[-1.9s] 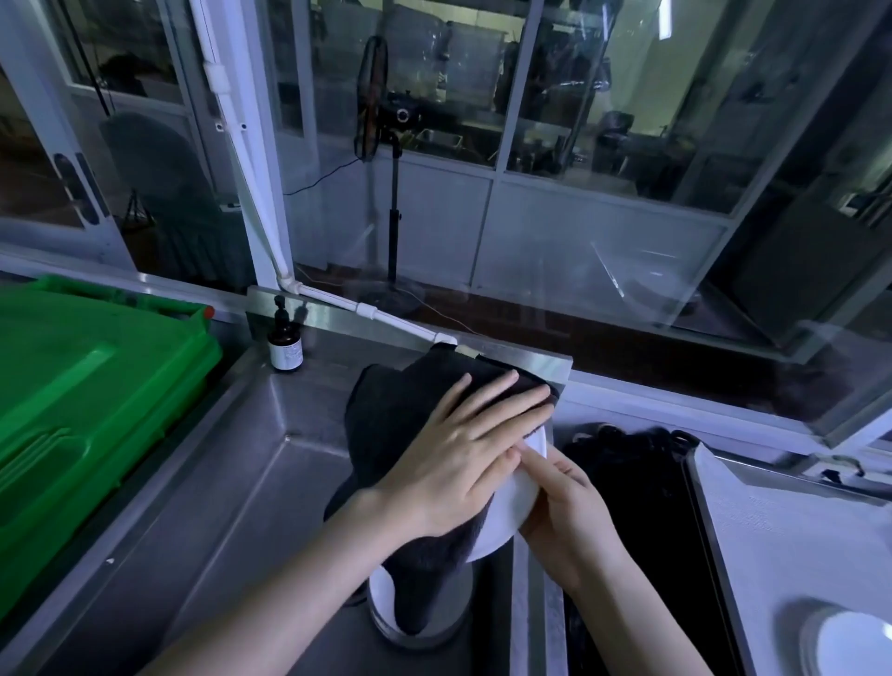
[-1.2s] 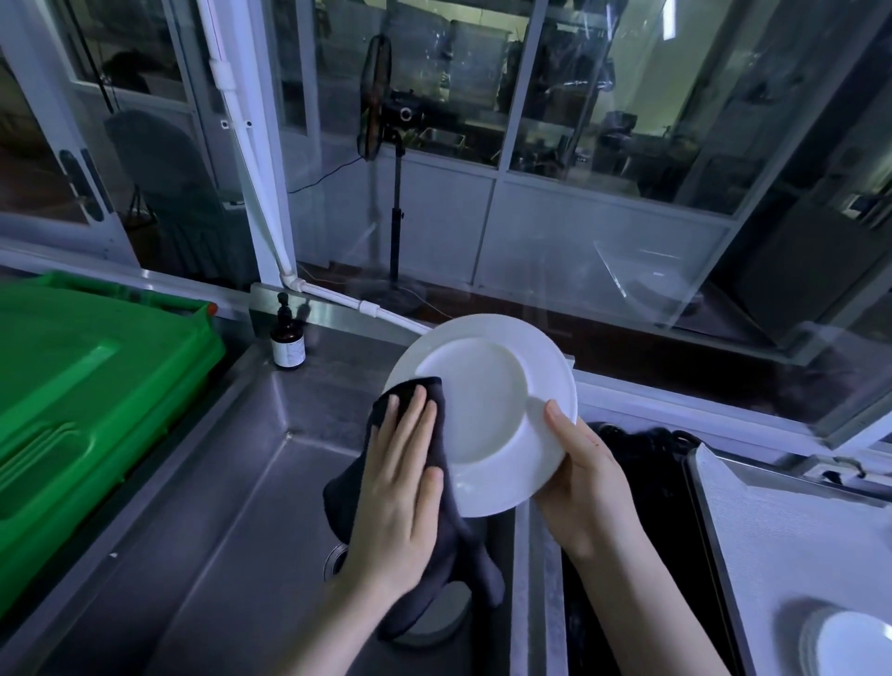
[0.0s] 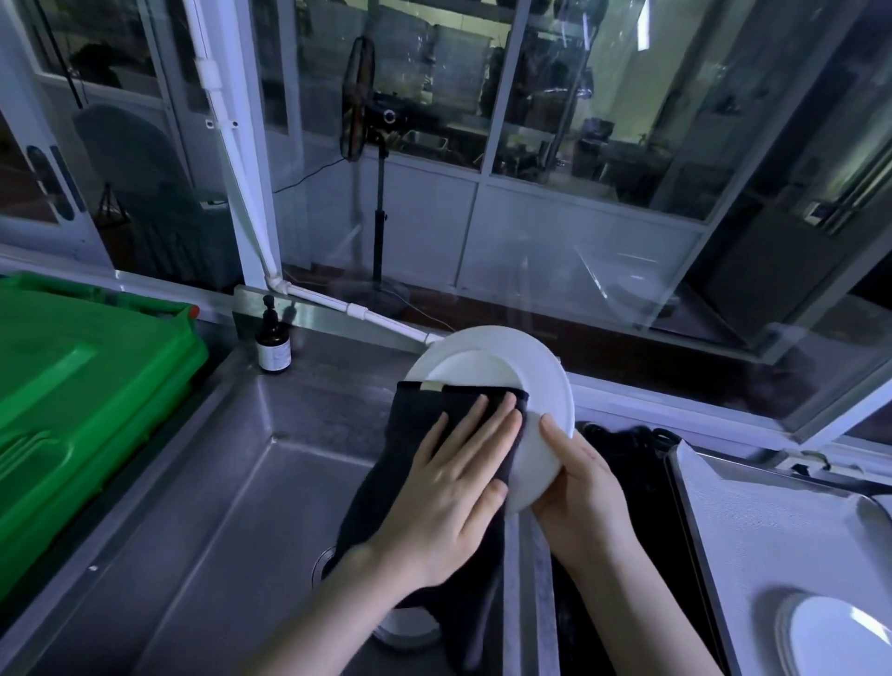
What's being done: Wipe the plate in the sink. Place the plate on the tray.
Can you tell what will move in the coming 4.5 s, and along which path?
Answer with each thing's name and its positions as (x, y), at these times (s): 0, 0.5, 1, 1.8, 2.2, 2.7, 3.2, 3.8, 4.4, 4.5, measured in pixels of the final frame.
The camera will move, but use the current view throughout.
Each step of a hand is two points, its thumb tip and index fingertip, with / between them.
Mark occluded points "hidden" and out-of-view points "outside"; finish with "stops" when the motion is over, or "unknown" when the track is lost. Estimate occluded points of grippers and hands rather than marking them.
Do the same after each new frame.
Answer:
white round plate: (491, 407) (437, 413) (397, 407) (480, 477) (689, 545) outside outside outside outside outside
dark drying cloth: (439, 502) (375, 515) (324, 447) (409, 550) (590, 641) outside outside outside (756, 636) (694, 593)
left hand: (497, 476)/(515, 412) (394, 392)/(392, 349) (325, 414)/(330, 382) (418, 475)/(430, 437) (595, 522)/(609, 481) (825, 636)/(820, 583) (801, 653)/(805, 607) (801, 653)/(802, 609) (738, 579)/(755, 536) (685, 564)/(708, 505)
right hand: (543, 418)/(513, 404) (498, 416)/(476, 404) (426, 420)/(431, 440) (473, 570)/(465, 506) (745, 579)/(745, 570) outside outside outside (773, 637)/(760, 608) (700, 619)/(698, 576)

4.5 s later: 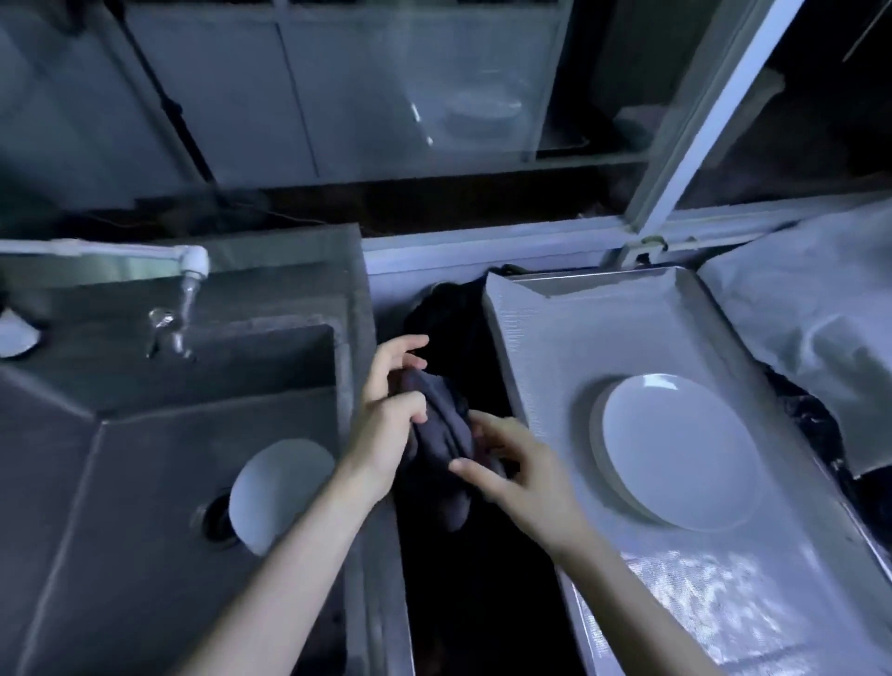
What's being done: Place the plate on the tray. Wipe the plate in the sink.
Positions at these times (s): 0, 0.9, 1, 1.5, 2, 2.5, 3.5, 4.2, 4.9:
white round plate: (282, 493) (282, 493) (282, 493) (282, 493) (282, 493) (278, 485) (140, 431) (11, 446) (9, 432)
dark drying cloth: (438, 443) (8, 560) (9, 552) (127, 531) (220, 505) (221, 505) (43, 445) outside outside
left hand: (418, 419)/(436, 348) outside/(1, 470) outside/(7, 468) (116, 505)/(133, 481) (246, 502)/(245, 468) (234, 506)/(244, 470) (101, 494)/(118, 437) (6, 455)/(10, 393) (7, 492)/(32, 411)
right hand: (451, 464)/(457, 420) (34, 530)/outside (42, 540)/outside (253, 468)/(260, 449) (309, 481)/(324, 447) (310, 466)/(327, 459) (180, 441)/(168, 432) (106, 440)/(79, 422) (99, 439)/(71, 419)

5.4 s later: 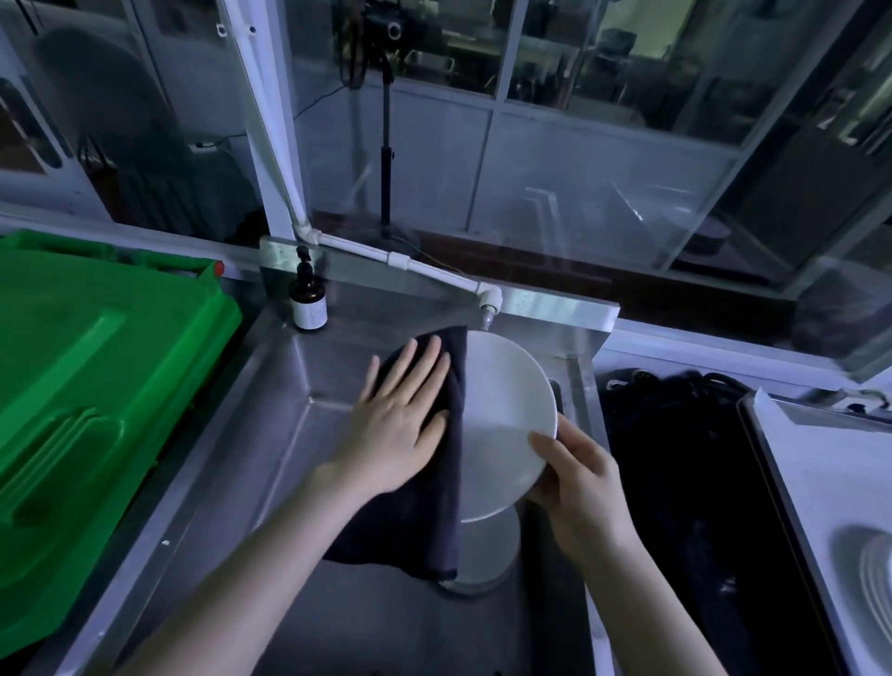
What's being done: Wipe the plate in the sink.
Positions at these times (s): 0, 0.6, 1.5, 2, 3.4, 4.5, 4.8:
white round plate: (477, 424) (455, 469) (474, 491) (472, 502) (469, 449) (466, 488) (466, 446)
dark drying cloth: (408, 481) (386, 471) (403, 496) (402, 512) (396, 501) (383, 505) (410, 488)
left hand: (438, 408)/(441, 353) (430, 382)/(420, 348) (452, 425)/(430, 408) (445, 433)/(448, 403) (407, 392)/(405, 357) (435, 417)/(447, 371) (404, 389)/(394, 348)
right hand: (530, 437)/(514, 409) (503, 443)/(489, 415) (484, 403)/(501, 434) (478, 412)/(495, 441) (535, 375)/(542, 414) (475, 398)/(492, 423) (528, 378)/(542, 422)

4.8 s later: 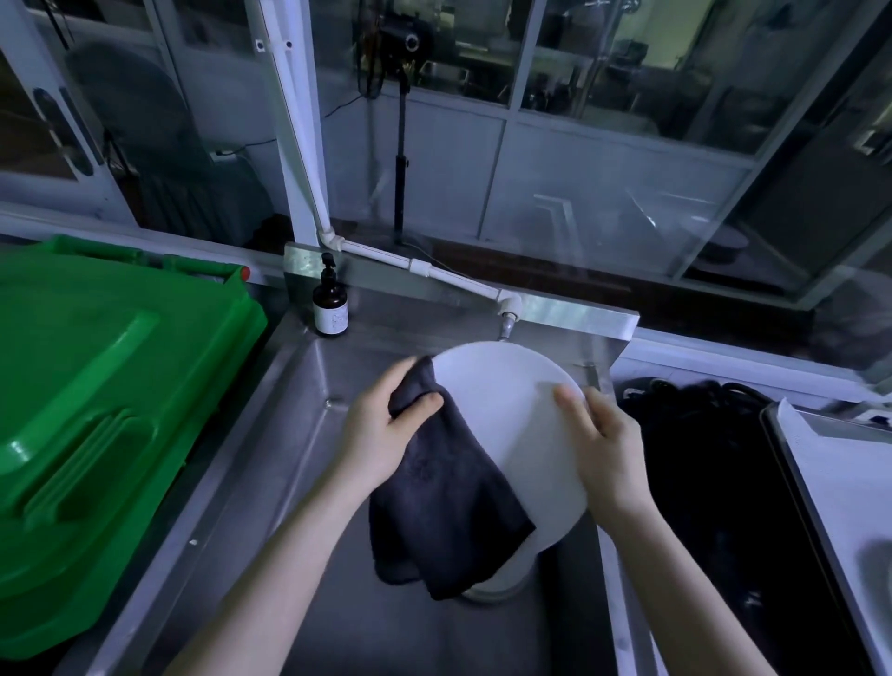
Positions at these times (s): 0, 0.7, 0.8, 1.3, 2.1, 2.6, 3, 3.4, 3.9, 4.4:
white round plate: (496, 452) (489, 444) (492, 475) (479, 417) (471, 440) (480, 425) (489, 481) (474, 427) (487, 512) (481, 473)
dark drying cloth: (442, 492) (438, 486) (421, 496) (451, 480) (433, 484) (446, 488) (417, 503) (442, 488) (409, 523) (414, 499)
left hand: (436, 394)/(426, 354) (426, 390)/(424, 360) (456, 404)/(460, 365) (408, 388)/(411, 386) (407, 390)/(407, 361) (408, 399)/(409, 393) (451, 404)/(458, 375) (399, 399)/(402, 397) (450, 433)/(462, 403) (427, 403)/(430, 372)
right hand: (558, 385)/(572, 429) (541, 384)/(540, 399) (509, 397)/(532, 415) (550, 394)/(542, 425) (532, 393)/(532, 412) (553, 386)/(542, 414) (500, 402)/(510, 416) (544, 394)/(527, 409) (482, 410)/(525, 438) (500, 403)/(506, 403)

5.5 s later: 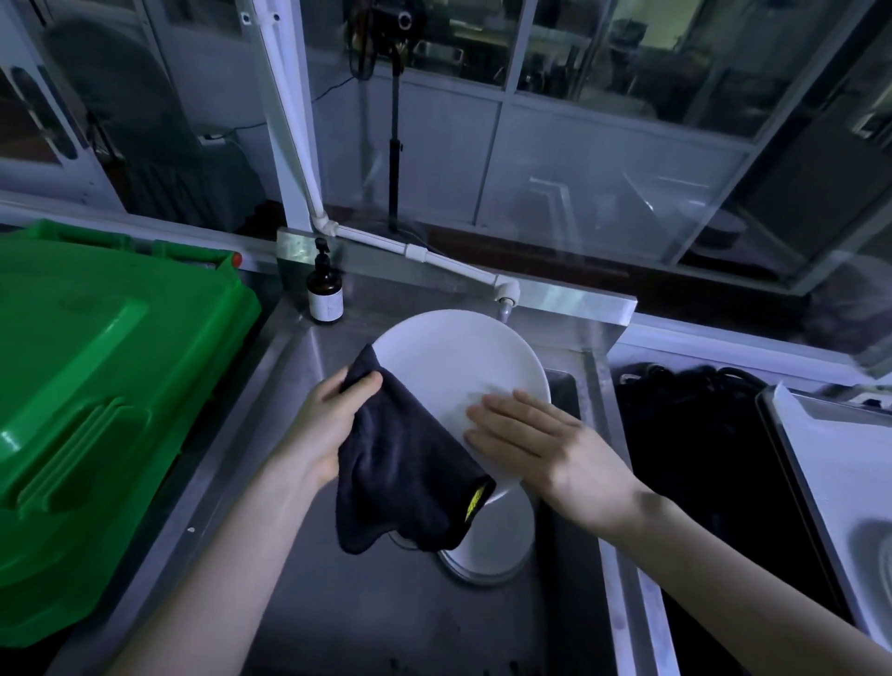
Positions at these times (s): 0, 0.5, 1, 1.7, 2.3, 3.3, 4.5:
white round plate: (454, 404) (477, 417) (472, 437) (488, 432) (487, 429) (514, 376) (514, 433)
dark drying cloth: (403, 463) (385, 436) (463, 329) (465, 352) (454, 342) (460, 426) (465, 383)
left hand: (379, 375)/(389, 371) (301, 353)/(336, 354) (464, 363)/(477, 313) (489, 397)/(511, 342) (468, 380)/(478, 324) (525, 466)/(555, 408) (498, 419)/(524, 366)
right hand: (510, 444)/(477, 432) (493, 452)/(508, 472) (480, 424)/(470, 388) (495, 413)/(490, 384) (508, 425)/(498, 388) (559, 377)/(540, 362) (541, 409)/(524, 384)

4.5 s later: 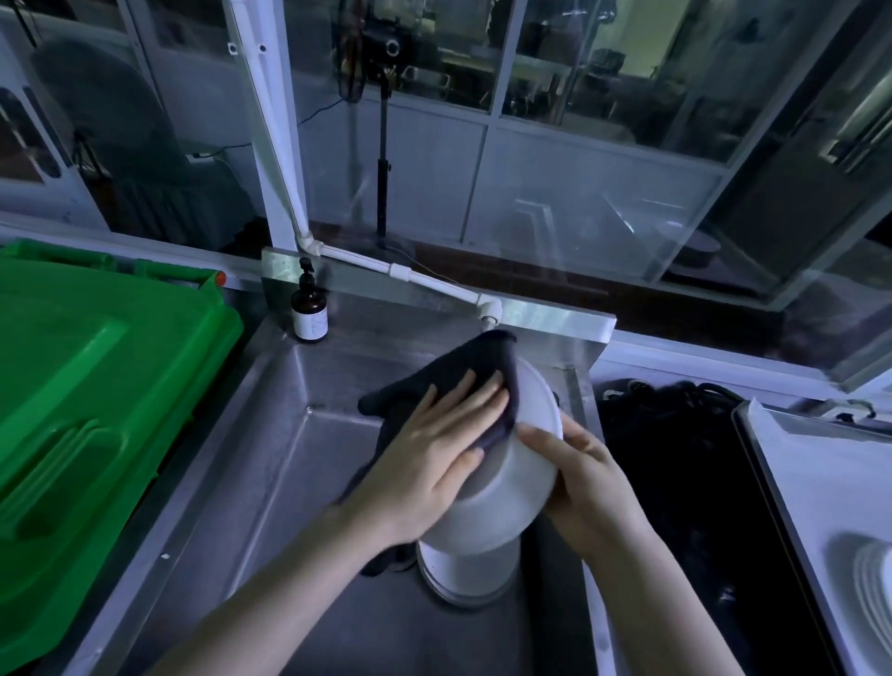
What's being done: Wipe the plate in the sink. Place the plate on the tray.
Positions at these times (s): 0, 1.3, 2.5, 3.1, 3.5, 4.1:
white round plate: (491, 453) (483, 415) (591, 468) outside outside outside
dark drying cloth: (443, 404) (434, 421) (483, 571) (725, 652) outside outside
left hand: (476, 439)/(500, 387) (472, 467)/(491, 409) (479, 399)/(490, 378) (710, 490)/(708, 431) outside outside
right hand: (517, 429)/(501, 404) (528, 412)/(510, 390) (572, 516)/(548, 469) (877, 558)/(883, 513) outside outside

